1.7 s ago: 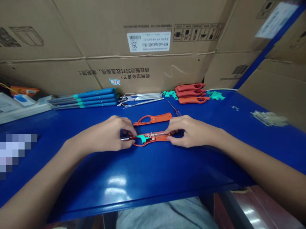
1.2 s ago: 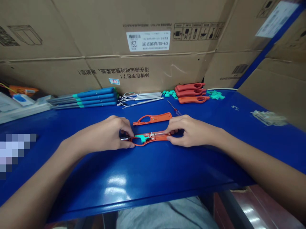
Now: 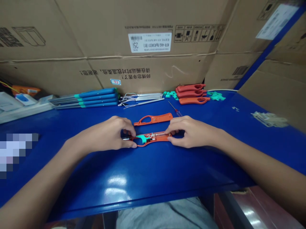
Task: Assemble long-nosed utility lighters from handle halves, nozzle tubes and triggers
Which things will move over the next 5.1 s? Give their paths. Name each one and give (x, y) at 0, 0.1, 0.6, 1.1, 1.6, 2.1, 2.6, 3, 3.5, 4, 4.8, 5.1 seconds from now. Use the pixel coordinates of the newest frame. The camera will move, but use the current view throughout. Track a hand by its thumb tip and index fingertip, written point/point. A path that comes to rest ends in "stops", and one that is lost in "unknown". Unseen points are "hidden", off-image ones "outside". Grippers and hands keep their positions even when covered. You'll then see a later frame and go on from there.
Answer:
left hand: (138, 146)/(136, 141) (137, 145)/(136, 140) (138, 145)/(136, 139) (137, 146)/(136, 139) (137, 145)/(136, 139) (137, 144)/(136, 139) (138, 144)/(137, 140) (140, 143)/(141, 138) (139, 144)/(142, 139) (141, 144)/(144, 138) (144, 143)/(143, 135) (145, 143)/(145, 134)
right hand: (171, 138)/(167, 139) (172, 138)/(167, 138) (156, 144)/(149, 134) (146, 150)/(144, 139) (145, 150)/(149, 140) (146, 149)/(149, 140) (147, 149)/(146, 139) (146, 149)/(146, 140) (146, 149)/(146, 140) (146, 149)/(145, 139) (161, 118)/(158, 118) (166, 121)/(162, 122)

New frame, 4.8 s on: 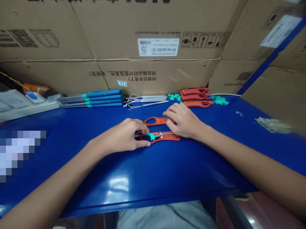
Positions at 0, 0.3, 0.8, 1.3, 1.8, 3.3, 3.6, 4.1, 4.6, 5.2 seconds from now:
orange handle cover half: (162, 121) (162, 120) (166, 108) (170, 123) (167, 131) (164, 136) (164, 136) (162, 136) (160, 135) (159, 136)
left hand: (150, 144)/(148, 136) (150, 144)/(150, 135) (150, 143)/(149, 135) (152, 144)/(148, 131) (152, 143)/(153, 126) (147, 137)/(151, 136) (146, 137)/(149, 136) (143, 138)/(148, 137) (138, 136)/(146, 137) (137, 138)/(143, 139)
right hand: (167, 120)/(163, 120) (171, 123)/(167, 124) (178, 103)/(174, 106) (175, 131)/(172, 124) (172, 139)/(168, 130) (171, 142)/(168, 134) (172, 140)/(168, 133) (170, 140)/(166, 134) (167, 140)/(163, 133) (166, 141)/(162, 134)

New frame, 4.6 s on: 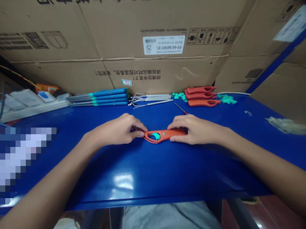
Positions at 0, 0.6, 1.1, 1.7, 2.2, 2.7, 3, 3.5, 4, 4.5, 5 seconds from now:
orange lighter body with green trigger and metal nozzle: (162, 137) (161, 138) (161, 137) (162, 132) (164, 125) (167, 126) (164, 129) (164, 133) (159, 129) (160, 132) (157, 129)
orange handle cover half: (164, 134) (163, 135) (164, 135) (165, 130) (166, 123) (170, 124) (166, 127) (167, 131) (162, 127) (163, 130) (159, 127)
left hand: (142, 135)/(151, 136) (141, 136)/(147, 137) (142, 135)/(146, 134) (159, 135)/(158, 135) (157, 131)/(154, 123) (148, 123)/(143, 130) (161, 135)/(164, 122) (163, 135)/(163, 133) (157, 131)/(159, 124) (162, 136)/(161, 129) (158, 132)/(157, 129)
right hand: (172, 139)/(167, 132) (170, 140)/(166, 133) (170, 140)/(169, 134) (170, 136)/(169, 130) (172, 128)/(174, 127) (174, 131)/(168, 121) (171, 135)/(167, 132) (169, 139)/(170, 138) (172, 134)/(175, 134) (171, 137)/(170, 133) (172, 134)/(168, 125)

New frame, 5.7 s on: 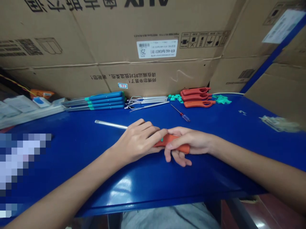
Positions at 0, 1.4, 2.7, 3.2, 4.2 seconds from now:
orange handle cover half: (165, 139) (166, 139) (168, 138) (175, 136) (175, 137)
left hand: (166, 147)/(165, 131) (162, 146)/(160, 128) (152, 144)/(157, 138) (154, 140)/(161, 136) (155, 141)/(158, 133)
right hand: (165, 147)/(160, 143) (163, 154)/(158, 141) (167, 145)/(163, 140) (159, 143)/(161, 143) (160, 140)/(160, 144)

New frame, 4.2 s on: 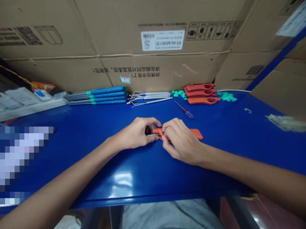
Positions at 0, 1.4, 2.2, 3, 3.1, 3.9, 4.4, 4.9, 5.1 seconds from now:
orange handle cover half: (179, 133) (194, 125) stops
left hand: (158, 137)/(161, 128) (163, 138)/(161, 138) (162, 139)/(159, 136) (155, 137)/(160, 133) (155, 137)/(159, 135) (157, 136)/(161, 139) (158, 136)/(161, 139) (155, 136)/(157, 140) (155, 136)/(157, 140)
right hand: (163, 136)/(163, 139) (169, 136)/(166, 135) (170, 136)/(163, 135) (168, 137)/(162, 136) (168, 138)/(162, 135) (168, 143)/(162, 138) stops

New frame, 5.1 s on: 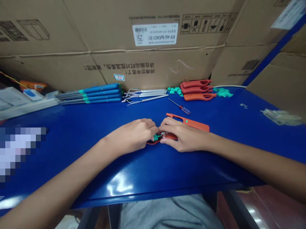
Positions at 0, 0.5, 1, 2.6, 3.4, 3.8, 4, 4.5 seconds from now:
orange lighter body with green trigger and metal nozzle: (160, 137) (160, 137) (161, 136) (157, 131) (158, 134) stops
left hand: (150, 134)/(153, 138) (151, 135)/(156, 136) (152, 136)/(157, 138) (116, 145)/(119, 139) (130, 131)/(132, 136) (130, 133)/(132, 137) (129, 135)/(131, 139) (130, 133)/(132, 136)
right hand: (162, 142)/(160, 139) (161, 142)/(158, 137) (162, 142)/(158, 136) (214, 139)/(207, 128) (165, 138)/(161, 135) stops

